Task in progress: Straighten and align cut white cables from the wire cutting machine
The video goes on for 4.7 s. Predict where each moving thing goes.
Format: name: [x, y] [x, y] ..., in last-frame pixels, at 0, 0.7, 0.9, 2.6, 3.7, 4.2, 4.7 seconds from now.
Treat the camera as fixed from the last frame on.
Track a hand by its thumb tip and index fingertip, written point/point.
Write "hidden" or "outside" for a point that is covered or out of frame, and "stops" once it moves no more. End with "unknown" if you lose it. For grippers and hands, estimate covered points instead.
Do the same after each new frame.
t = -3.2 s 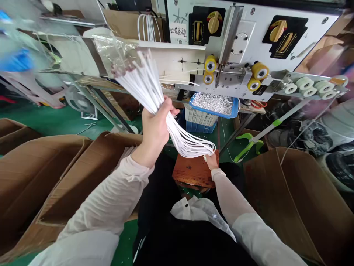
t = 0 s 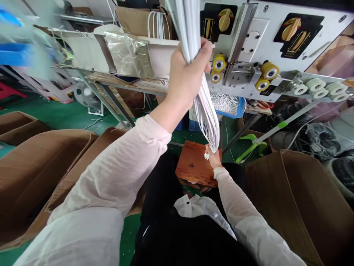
bundle of cut white cables: [199, 85] [158, 115] [156, 124] [189, 186] [180, 175] [138, 182] [133, 173]
left hand: [209, 46]/[207, 47] [166, 91]/[162, 96] [165, 102]/[160, 107] [210, 167]/[208, 167] unknown
right hand: [207, 147]/[206, 148] [209, 151]/[208, 148] [208, 153]/[207, 150] [211, 156]/[210, 152] [173, 137]/[176, 143] [165, 85]/[165, 84] [160, 88]/[161, 92]

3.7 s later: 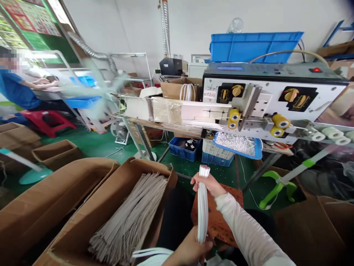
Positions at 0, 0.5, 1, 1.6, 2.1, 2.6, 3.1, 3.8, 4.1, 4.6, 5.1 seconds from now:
bundle of cut white cables: [202, 225] [156, 227] [153, 216] [197, 227] [203, 238] [209, 249] [209, 249] [207, 251] [206, 253] [206, 251] [203, 248]
single white tie cable: hidden hidden hidden [220, 210] [227, 215] [223, 209] [225, 211] [223, 209] [224, 208] [223, 207] [222, 206]
right hand: [195, 177]/[196, 182] [188, 127]/[188, 126] [184, 130]/[184, 133] [227, 212]/[232, 218] [224, 222]/[219, 229] [211, 215]/[202, 211] [226, 228]/[226, 233] [214, 219]/[216, 220] [217, 217]/[219, 219] [218, 215]/[219, 218] [217, 217]/[220, 221]

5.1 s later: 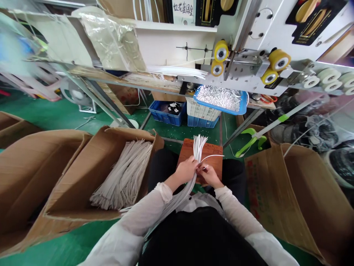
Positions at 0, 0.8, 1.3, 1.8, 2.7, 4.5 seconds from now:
bundle of cut white cables: [185, 192] [183, 191] [183, 191] [184, 190] [189, 191] [123, 178]
right hand: [198, 169]/[201, 172] [197, 166]/[197, 166] [201, 166]/[199, 166] [200, 165]/[197, 165] [199, 160]/[198, 160] unknown

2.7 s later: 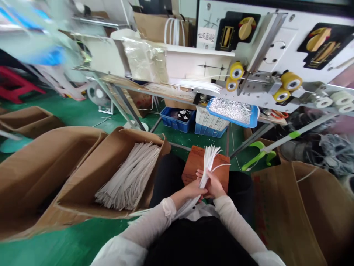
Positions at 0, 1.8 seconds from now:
bundle of cut white cables: [194, 199] [132, 177]

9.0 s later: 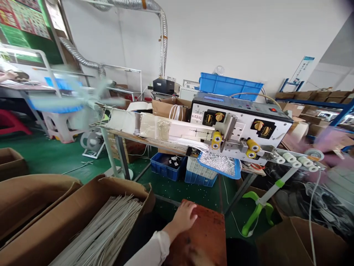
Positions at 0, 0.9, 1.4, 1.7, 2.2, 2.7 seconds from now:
left hand: [196, 217]/[198, 209] [182, 220]/[175, 214] [181, 219]/[175, 213] [181, 219]/[175, 214] [182, 219]/[176, 213] [183, 221]/[179, 217]
right hand: [194, 239]/[194, 239] [212, 230]/[210, 235] unknown

